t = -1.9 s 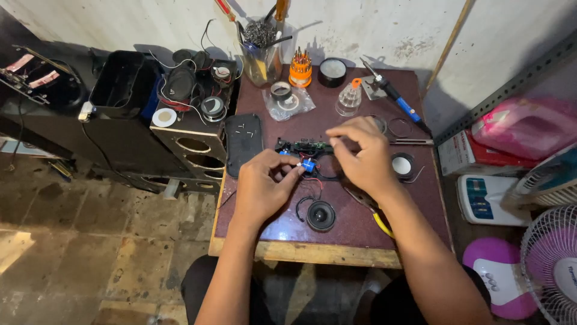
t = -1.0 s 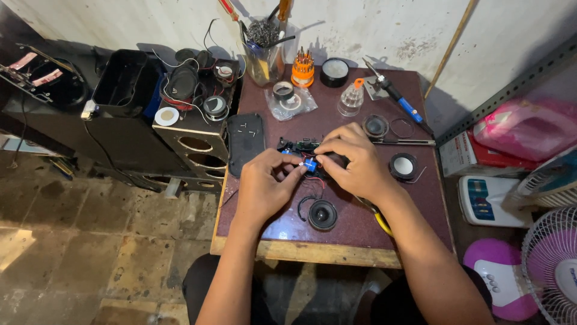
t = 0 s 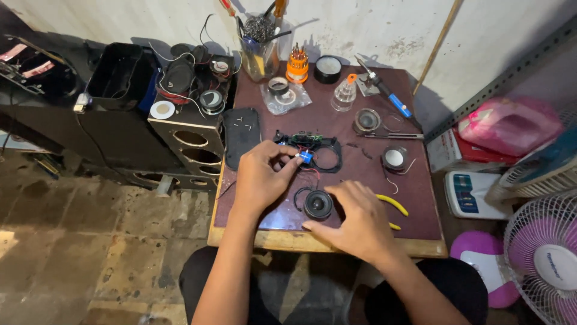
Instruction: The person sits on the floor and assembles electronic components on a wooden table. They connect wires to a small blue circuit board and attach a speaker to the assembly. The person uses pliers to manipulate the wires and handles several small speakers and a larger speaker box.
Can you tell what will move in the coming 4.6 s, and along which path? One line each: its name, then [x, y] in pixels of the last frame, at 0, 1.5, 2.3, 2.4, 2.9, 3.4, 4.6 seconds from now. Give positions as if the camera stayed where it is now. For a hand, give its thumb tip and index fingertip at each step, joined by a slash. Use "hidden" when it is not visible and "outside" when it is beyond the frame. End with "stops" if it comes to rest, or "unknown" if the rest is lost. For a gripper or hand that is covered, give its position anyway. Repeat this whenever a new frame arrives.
small round black speaker: [318, 204] [324, 197] [328, 194] stops
right hand: [306, 224]/[326, 192] [316, 204]/[326, 181] [317, 204]/[333, 178] stops

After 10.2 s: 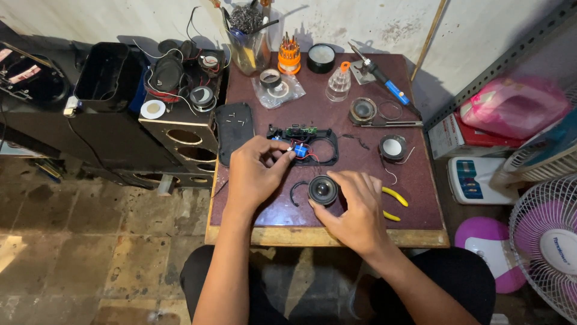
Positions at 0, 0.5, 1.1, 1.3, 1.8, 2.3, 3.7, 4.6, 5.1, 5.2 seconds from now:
left hand: [292, 155]/[287, 147] [292, 155]/[287, 147] [291, 155]/[286, 148] [291, 154]/[287, 147] [290, 155]/[285, 147] [291, 155]/[285, 147] [229, 146]/[226, 158] [200, 139]/[198, 160] [198, 135]/[198, 154] [196, 133]/[198, 150]
right hand: [316, 200]/[327, 175] [314, 200]/[327, 174] [313, 201]/[327, 175] [312, 201]/[328, 176] [311, 198]/[327, 175] [309, 200]/[330, 171] [240, 119]/[239, 103] [197, 105]/[195, 85] [210, 110]/[191, 81] [211, 110]/[189, 80]

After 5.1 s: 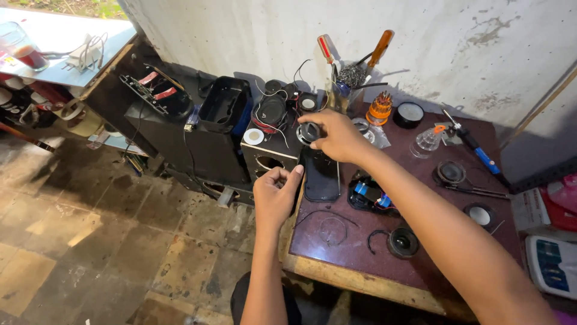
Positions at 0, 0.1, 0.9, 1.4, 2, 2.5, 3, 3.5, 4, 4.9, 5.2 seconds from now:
small round black speaker: [403, 242] [403, 242] [403, 242] [403, 242] [403, 242] [403, 242] [404, 242] [406, 242] [409, 243] [415, 245] [419, 245]
small round black speaker with silver back: [309, 133] [311, 133] [402, 238] [436, 279] [427, 266] [429, 267] [426, 267] [427, 267] [443, 280] [450, 278] [458, 276]
left hand: [298, 169]/[293, 185] [296, 167]/[293, 182] [352, 188]/[359, 182] [439, 246]/[433, 246] [452, 250]/[448, 246] [434, 264]/[434, 217] [410, 268]/[408, 197] [415, 265]/[412, 204] [415, 264]/[411, 202] [422, 265]/[416, 207] [461, 290]/[463, 264]
right hand: [310, 148]/[299, 121] [312, 149]/[299, 121] [406, 279]/[382, 217] [421, 292]/[436, 258] [412, 279]/[439, 246] [419, 281]/[436, 249] [418, 280]/[435, 249] [420, 281]/[437, 252] [436, 293]/[451, 263] [439, 288]/[461, 266] [455, 288]/[480, 265]

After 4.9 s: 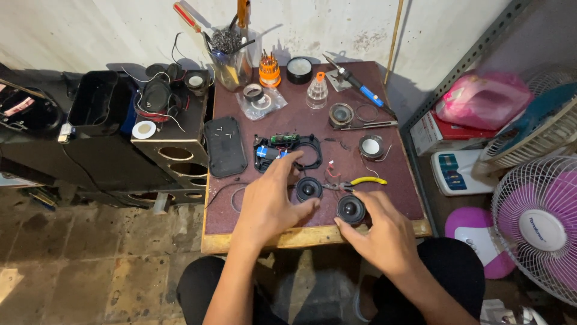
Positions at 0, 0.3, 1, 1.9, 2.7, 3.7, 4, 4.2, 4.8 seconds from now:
yellow-handled pliers: [357, 183] [357, 183] [357, 183] [368, 185] [367, 183] [336, 83] [272, 18] [250, 16] [238, 35]
left hand: [316, 205]/[302, 153] [341, 214]/[345, 192] [336, 221]/[335, 204] [320, 207]/[304, 170] [297, 195]/[286, 166] [290, 172]/[286, 153] [288, 171]/[286, 153] [289, 175]/[287, 157] [242, 157]/[240, 149]
right hand: [341, 220]/[354, 194] [345, 215]/[357, 188] [342, 223]/[349, 195] [367, 201]/[375, 180] [368, 200]/[371, 177] [341, 67]/[348, 72] [278, 21]/[281, 14] [270, 9]/[264, 9] [246, 28]/[245, 30]

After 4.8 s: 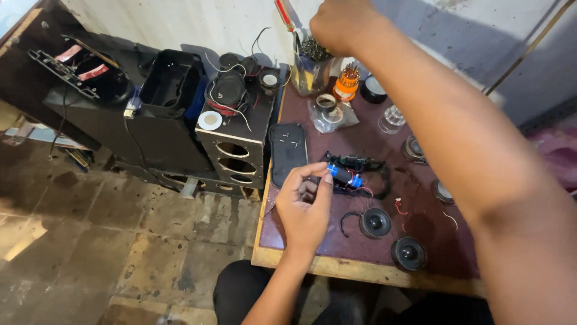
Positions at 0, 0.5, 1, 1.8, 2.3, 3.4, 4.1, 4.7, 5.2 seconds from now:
small round black speaker: [375, 222] [375, 222] [375, 222] [377, 225] [369, 233] [370, 235] [370, 235] [366, 234] [364, 204]
yellow-handled pliers: [338, 41] [322, 53] stops
left hand: [326, 176]/[326, 167] [344, 182]/[347, 175] [333, 176]/[336, 170] [353, 191]/[352, 170] [349, 190]/[350, 171] [345, 192]/[344, 166] [344, 202]/[342, 172] [339, 207]/[341, 182] [290, 187]/[291, 180]
right hand: [338, 34]/[335, 36] [345, 36]/[335, 36] [414, 185]/[408, 172] [374, 241]/[387, 210] [362, 247]/[379, 219] [357, 171]/[363, 171] [371, 198]/[371, 197] [361, 256]/[372, 222] [365, 227]/[352, 190]

